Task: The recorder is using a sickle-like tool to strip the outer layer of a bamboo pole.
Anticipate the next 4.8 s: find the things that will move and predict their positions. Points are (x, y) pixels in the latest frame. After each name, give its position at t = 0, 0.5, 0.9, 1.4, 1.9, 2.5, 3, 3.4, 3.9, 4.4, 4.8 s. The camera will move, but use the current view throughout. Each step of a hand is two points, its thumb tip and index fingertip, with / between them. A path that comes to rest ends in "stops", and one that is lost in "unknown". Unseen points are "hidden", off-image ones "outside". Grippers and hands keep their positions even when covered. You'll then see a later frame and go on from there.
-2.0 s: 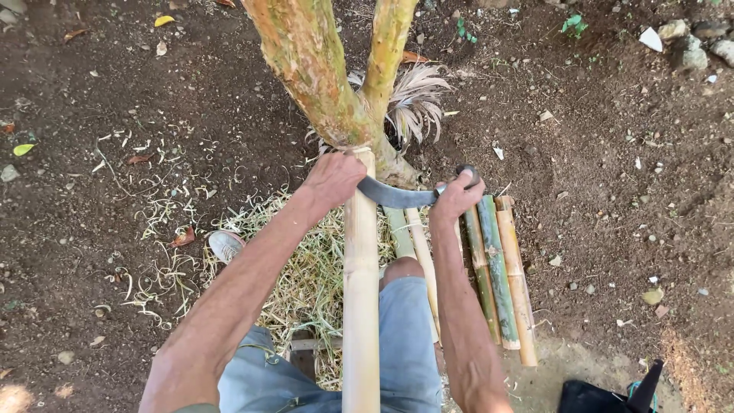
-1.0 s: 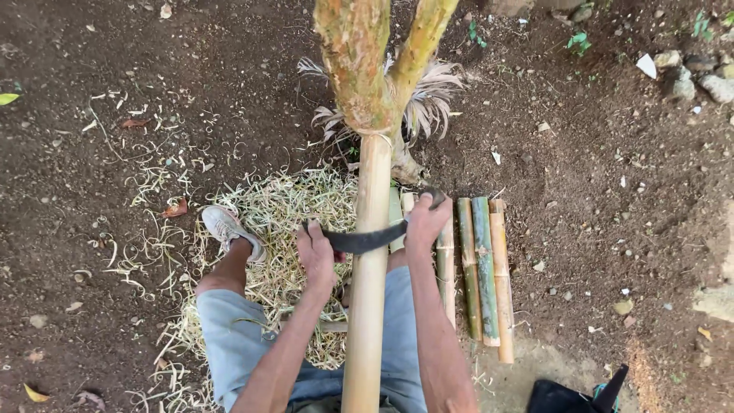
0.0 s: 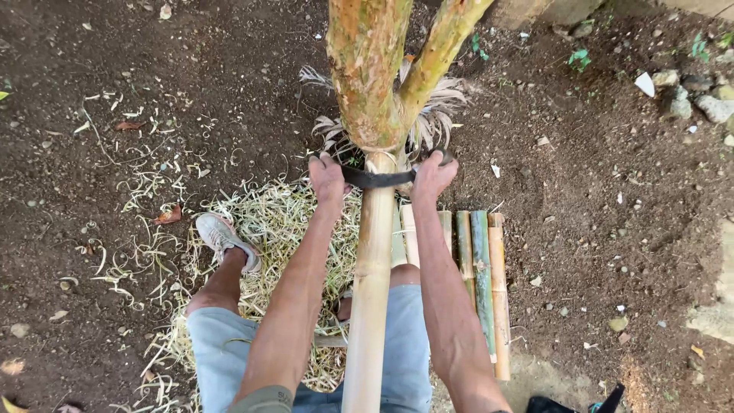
curved metal sickle: (378, 180) (377, 252) (372, 257) (378, 248) (384, 204) (377, 216) (374, 253) (377, 190) (377, 203) (370, 258) (376, 205)
long pale bamboo pole: (370, 282) (378, 296) (376, 310) (380, 290) stops
left hand: (327, 157)/(332, 166) (376, 320)/(379, 294) (391, 326)/(364, 291) (333, 218)/(337, 230) (345, 170)/(350, 179) (331, 187)/(337, 192) (321, 220)/(326, 229) (328, 159)/(334, 169) (325, 178)/(333, 185) (317, 235)/(325, 241) (322, 180)/(330, 189)
right hand: (439, 153)/(438, 154) (437, 220)/(439, 221) (435, 220)/(435, 223) (428, 217)/(424, 219) (431, 179)/(425, 178) (430, 188)/(425, 191) (430, 215)/(422, 215) (431, 160)/(426, 161) (429, 172)/(427, 172) (429, 214)/(426, 212) (434, 166)/(430, 167)

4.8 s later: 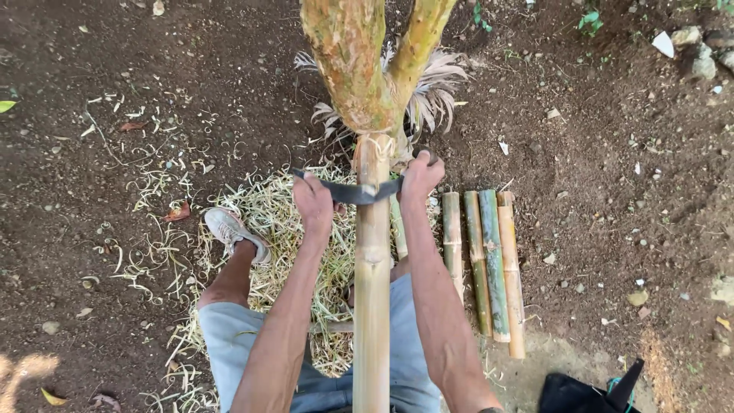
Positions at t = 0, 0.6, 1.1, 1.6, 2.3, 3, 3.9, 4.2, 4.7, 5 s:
curved metal sickle: (367, 195) (366, 194) (367, 267) (366, 219) (366, 171) (371, 252) (370, 191) (369, 254) (368, 244) (372, 210)
left hand: (310, 173)/(318, 182) (309, 173)/(317, 183) (307, 249)/(317, 258) (310, 198)/(319, 209) (313, 160)/(319, 169) (315, 234)/(326, 245) (313, 178)/(321, 186) (308, 234)/(316, 240) (307, 221)/(316, 231) (317, 189)/(325, 197)
right hand: (425, 152)/(422, 153) (424, 153)/(422, 155) (426, 215)/(429, 210) (427, 169)/(429, 170) (425, 125)/(430, 128) (433, 202)/(432, 199) (428, 151)/(427, 154) (430, 207)/(428, 208) (429, 200)/(424, 202) (435, 170)/(433, 172)

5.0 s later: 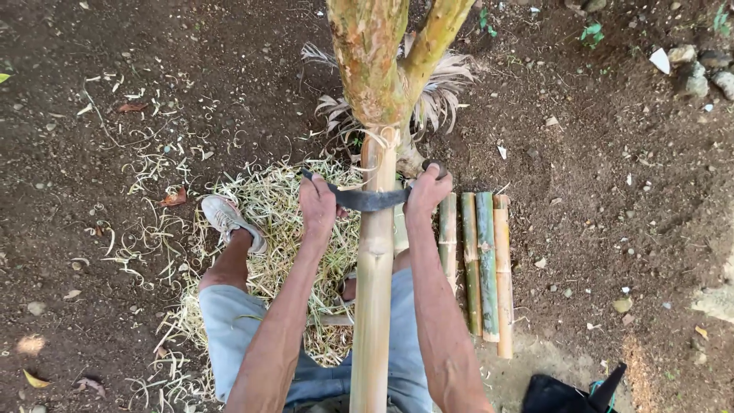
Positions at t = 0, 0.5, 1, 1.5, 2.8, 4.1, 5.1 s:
curved metal sickle: (372, 201) (374, 163) (369, 214) (367, 233) (365, 250) (364, 210) (367, 218)
left hand: (318, 176)/(327, 184) (322, 136)/(329, 149) (316, 194)/(324, 201) (315, 215)/(328, 226) (313, 238)/(328, 250) (373, 295)/(374, 272) (316, 183)/(324, 191)
right hand: (435, 164)/(432, 167) (438, 127)/(435, 131) (433, 172)/(433, 173) (429, 182)/(436, 179) (420, 197)/(428, 191) (425, 183)/(422, 185) (424, 190)/(422, 191)

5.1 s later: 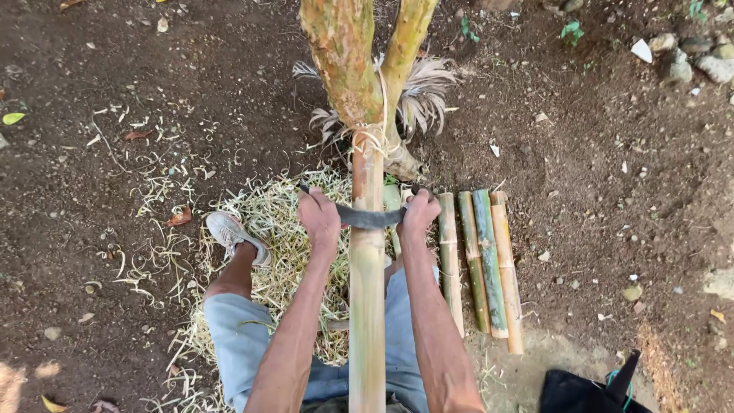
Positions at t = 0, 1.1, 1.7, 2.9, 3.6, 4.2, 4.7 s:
curved metal sickle: (368, 219) (366, 230) (369, 178) (365, 222) (366, 172) (366, 247) (364, 190)
left hand: (317, 186)/(325, 194) (313, 203)/(320, 210) (314, 150)/(323, 160) (309, 199)/(317, 208) (310, 153)/(320, 167) (310, 225)/(320, 235) (310, 169)/(316, 179)
right hand: (423, 189)/(420, 191) (422, 198)/(419, 199) (426, 149)/(423, 152) (426, 186)/(425, 190) (424, 141)/(421, 148) (424, 205)/(423, 203) (424, 147)/(423, 150)

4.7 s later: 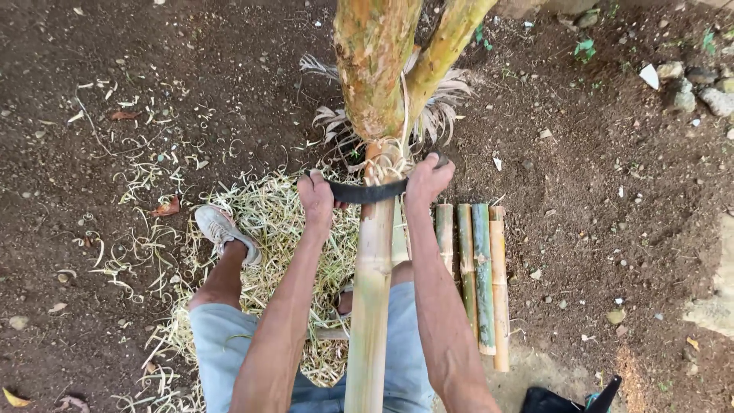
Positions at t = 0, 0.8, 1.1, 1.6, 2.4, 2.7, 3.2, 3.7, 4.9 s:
curved metal sickle: (370, 194) (368, 198) (367, 173) (372, 256) (369, 164) (372, 201) (375, 224) (371, 173) (374, 235)
left hand: (316, 169)/(321, 180) (311, 169)/(318, 179) (314, 149)/(320, 165) (314, 235)/(323, 246) (318, 146)/(323, 159) (315, 179)/(321, 191) (320, 206)/(330, 214) (318, 156)/(327, 166) (330, 227)/(333, 235)
right hand: (435, 154)/(433, 157) (431, 162)/(431, 165) (430, 135)/(431, 138) (435, 212)/(437, 208) (430, 134)/(432, 143) (432, 165)/(430, 169) (437, 178)/(443, 177) (432, 137)/(435, 144) (434, 203)/(430, 204)

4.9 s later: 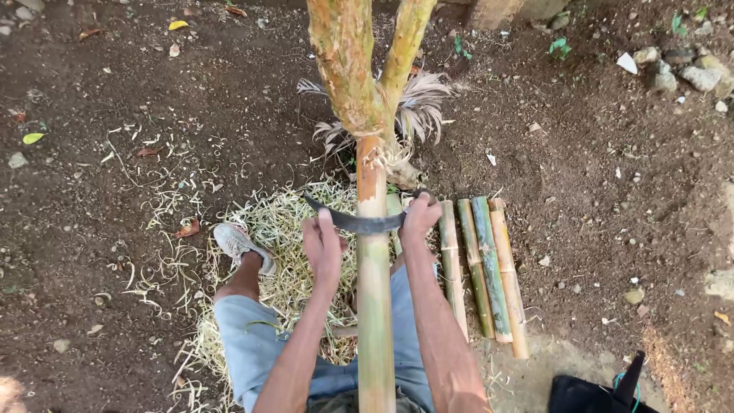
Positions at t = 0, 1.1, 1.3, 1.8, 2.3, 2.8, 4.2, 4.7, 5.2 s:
curved metal sickle: (369, 225) (374, 178) (371, 223) (375, 166) (367, 231) (364, 167) (370, 220) (369, 196) (368, 207)
left hand: (326, 215)/(330, 224) (324, 158)/(332, 169) (322, 192)/(331, 199) (327, 133)/(332, 145) (312, 211)/(321, 217) (317, 146)/(325, 160) (317, 203)/(324, 209) (320, 183)/(327, 190) (318, 196)/(325, 205)
right hand: (424, 194)/(420, 195) (421, 156)/(418, 160) (421, 195)/(418, 195) (419, 149)/(415, 153) (419, 189)/(417, 191) (420, 138)/(418, 146) (422, 183)/(422, 184) (420, 154)/(420, 155) (421, 163)/(421, 168)

